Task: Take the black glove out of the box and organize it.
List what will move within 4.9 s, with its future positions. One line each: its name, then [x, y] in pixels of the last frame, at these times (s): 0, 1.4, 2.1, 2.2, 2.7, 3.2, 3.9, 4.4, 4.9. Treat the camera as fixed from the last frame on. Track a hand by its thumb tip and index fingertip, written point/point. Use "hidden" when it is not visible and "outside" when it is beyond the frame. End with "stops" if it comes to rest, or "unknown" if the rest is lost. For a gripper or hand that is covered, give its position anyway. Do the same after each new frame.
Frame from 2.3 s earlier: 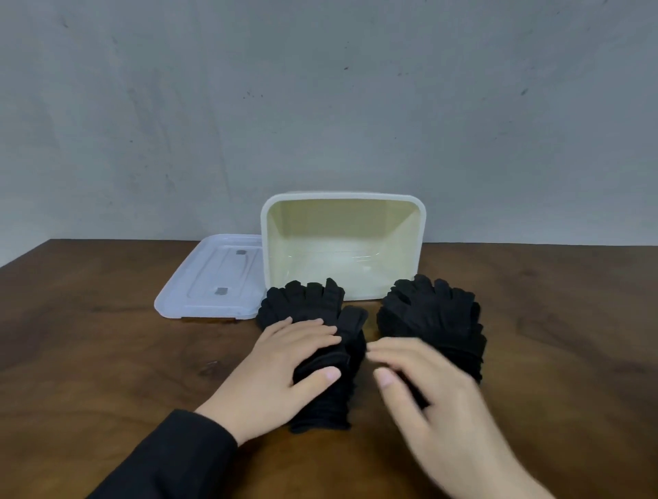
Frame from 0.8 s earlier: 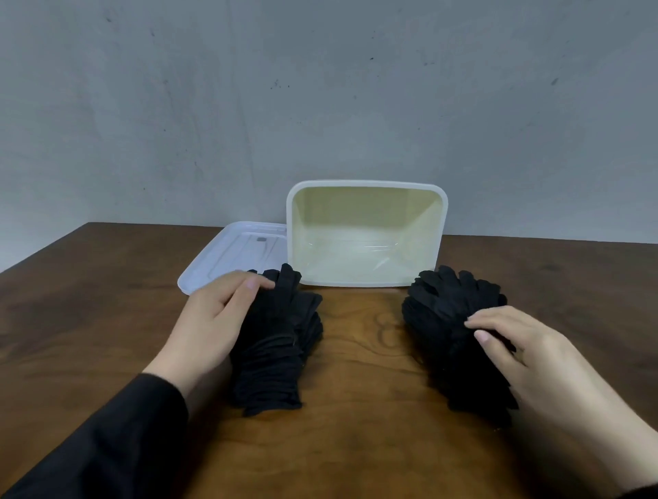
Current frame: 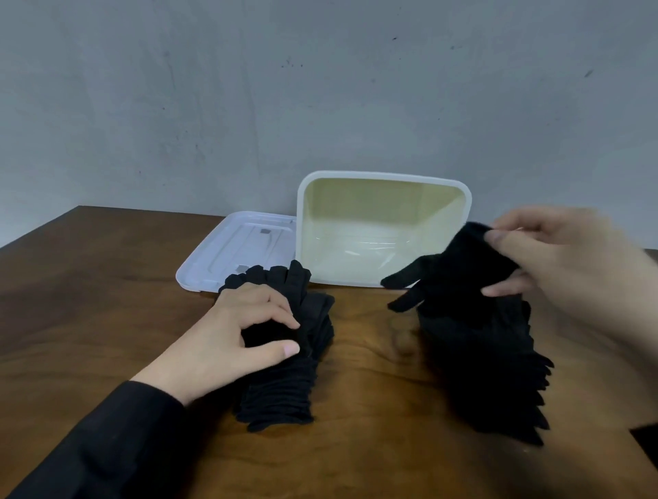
black glove: [461, 270] [379, 360] [379, 360] [379, 360] [379, 360] [379, 360] [386, 357] [397, 344] [388, 339]
black glove: [278, 321] [392, 323] [405, 285] [399, 275] [374, 339] [378, 338] [379, 359] [383, 353] [375, 354]
left hand: [296, 347]/[302, 332] [383, 317]/[407, 322] [308, 350]/[291, 361] [308, 346]/[289, 358] [312, 325]/[301, 343] [361, 372]/[357, 366] [340, 383]/[364, 373] [388, 414]/[393, 362] [377, 360]/[359, 366]
right hand: [486, 229]/[478, 244] [390, 331]/[386, 297] [417, 251]/[407, 254] [414, 234]/[408, 238] [376, 403]/[361, 369] [388, 393]/[375, 360] [408, 428]/[381, 386] [401, 394]/[389, 389] [389, 384]/[393, 352]

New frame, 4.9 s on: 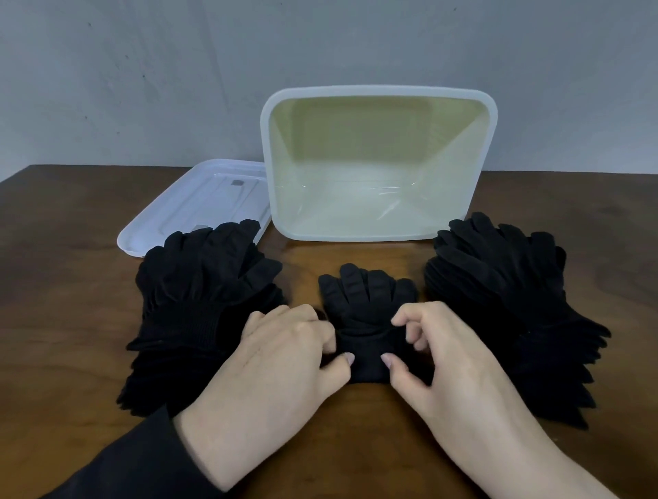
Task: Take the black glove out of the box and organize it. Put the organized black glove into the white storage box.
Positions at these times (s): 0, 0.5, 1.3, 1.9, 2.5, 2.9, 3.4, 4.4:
white plastic storage box: [376, 164] [376, 164] [376, 164] [376, 164] [376, 164] [376, 164] [378, 168] [364, 171]
black glove: [368, 329] [369, 326] [367, 332] [366, 334] [360, 339] [354, 343] [337, 329] hidden
black glove: [368, 326] [369, 324] [371, 333] [371, 334] [371, 340] [360, 341] [340, 329] hidden
left hand: [367, 340]/[345, 345] [355, 385]/[359, 360] [362, 330]/[367, 293] [341, 352]/[361, 334] [361, 334]/[367, 294] [353, 320]/[361, 292] [280, 175]/[248, 194] [271, 114]/[269, 138]
right hand: [383, 366]/[388, 328] [389, 390]/[374, 341] [386, 355]/[385, 313] [401, 371]/[378, 333] [382, 354]/[378, 313] [372, 378]/[356, 325] [370, 372]/[350, 324] unknown

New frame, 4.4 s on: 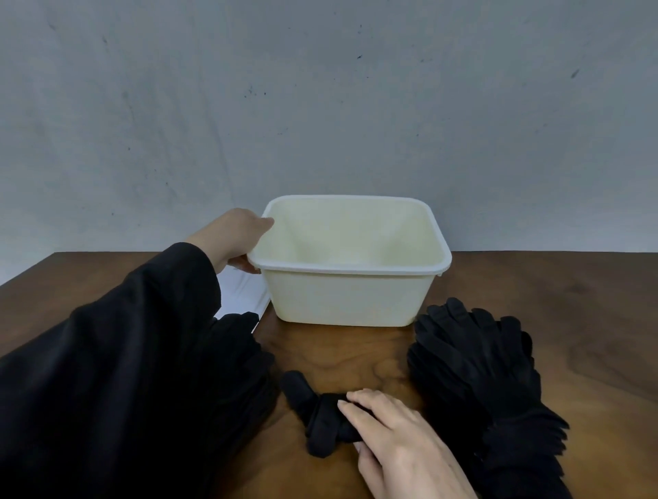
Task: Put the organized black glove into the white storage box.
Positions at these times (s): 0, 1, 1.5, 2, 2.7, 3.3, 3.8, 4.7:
black glove: hidden hidden hidden hidden [463, 389] [472, 380] [391, 383] [343, 419]
left hand: [270, 220]/[268, 237] [201, 310]/[216, 326] [199, 303]/[209, 333] [204, 307]/[207, 333] [205, 330]/[209, 349] [210, 341]/[221, 357] [210, 342]/[221, 354] [177, 494]/[196, 428]

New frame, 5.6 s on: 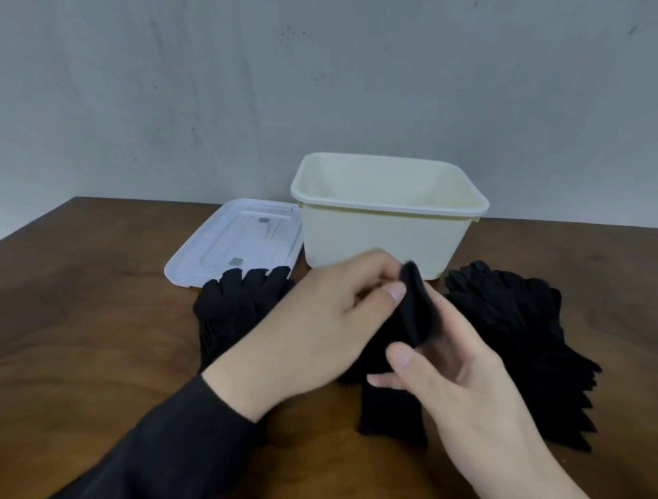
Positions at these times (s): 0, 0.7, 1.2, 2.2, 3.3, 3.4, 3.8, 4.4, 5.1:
black glove: [393, 412] [393, 412] [393, 412] [411, 350] [414, 345] [413, 343] [420, 347] [409, 353] [412, 357]
black glove: [401, 319] [408, 248] [392, 359] [396, 354] [400, 347] [400, 346] [402, 352] [392, 361] [399, 365]
left hand: [396, 287]/[413, 296] [329, 294]/[335, 297] [382, 378]/[396, 358] [401, 426]/[399, 354] [398, 421]/[393, 402] [397, 413]/[390, 390] [406, 374]/[409, 352] [379, 351]/[389, 313] [395, 396]/[395, 369]
right hand: [385, 345]/[398, 281] [436, 255]/[424, 244] [387, 441]/[371, 413] [412, 393]/[397, 390] [409, 394]/[395, 363] [405, 403]/[394, 359] [418, 388]/[402, 361] [411, 368]/[409, 345] [410, 390]/[401, 357]

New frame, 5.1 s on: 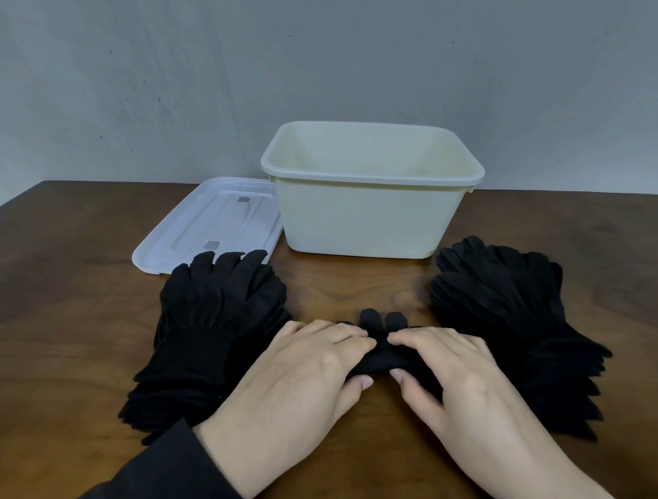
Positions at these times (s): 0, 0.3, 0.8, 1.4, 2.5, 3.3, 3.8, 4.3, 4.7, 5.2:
black glove: [382, 352] [382, 359] [375, 365] [436, 316] [313, 188] hidden hidden hidden hidden hidden
black glove: [382, 352] [383, 359] [375, 365] [436, 317] [314, 189] hidden hidden hidden hidden hidden
black glove: hidden hidden hidden hidden hidden hidden [515, 303] [515, 303] [514, 313] [562, 246]
left hand: [375, 388]/[377, 357] [379, 346]/[385, 310] [376, 347]/[375, 308] [398, 342]/[376, 256] [368, 263]/[366, 284] [373, 273]/[371, 288] [365, 263]/[391, 307] [408, 306]/[405, 338] [419, 333]/[411, 355] [224, 361]/[194, 336]
right hand: [392, 380]/[383, 345] [395, 379]/[391, 333] [375, 397]/[366, 341] [479, 315]/[439, 258] [332, 186]/[332, 187] [313, 153]/[317, 167] [391, 291]/[364, 257] [559, 347]/[536, 341] [551, 341]/[549, 348] outside/[649, 169]

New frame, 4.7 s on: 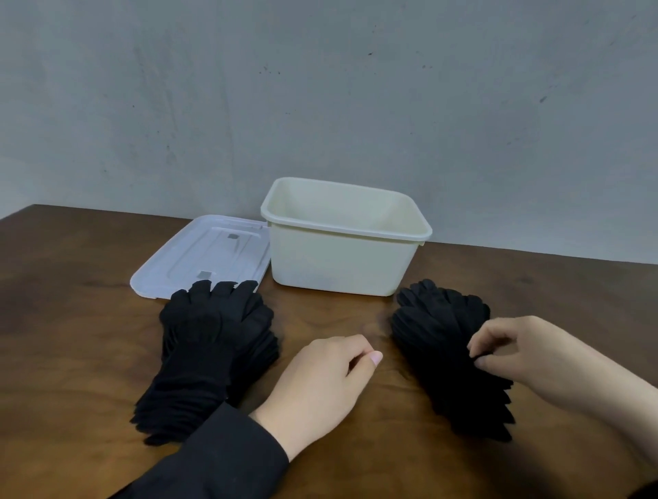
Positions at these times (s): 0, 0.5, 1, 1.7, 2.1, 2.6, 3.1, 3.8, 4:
black glove: [450, 337] [468, 285] [361, 267] [337, 359] [337, 359] [337, 359] [337, 359] [352, 341] [354, 337]
black glove: [211, 337] [211, 337] [216, 332] [356, 318] [363, 309] [343, 325] [345, 344] [348, 349] [349, 348]
left hand: [382, 348]/[375, 368] [233, 365]/[206, 346] [209, 340]/[199, 342] [343, 301]/[361, 304] [282, 268]/[297, 284] [297, 287]/[303, 298] [329, 377]/[350, 346] [347, 400]/[350, 358] [347, 366]/[333, 368]
right hand: [475, 359]/[472, 362] [515, 239]/[506, 244] [389, 263]/[386, 260] [324, 350]/[337, 298] [385, 259]/[378, 266] [362, 348]/[337, 325] [358, 384]/[340, 368] [360, 386]/[347, 383] [360, 381]/[351, 373]

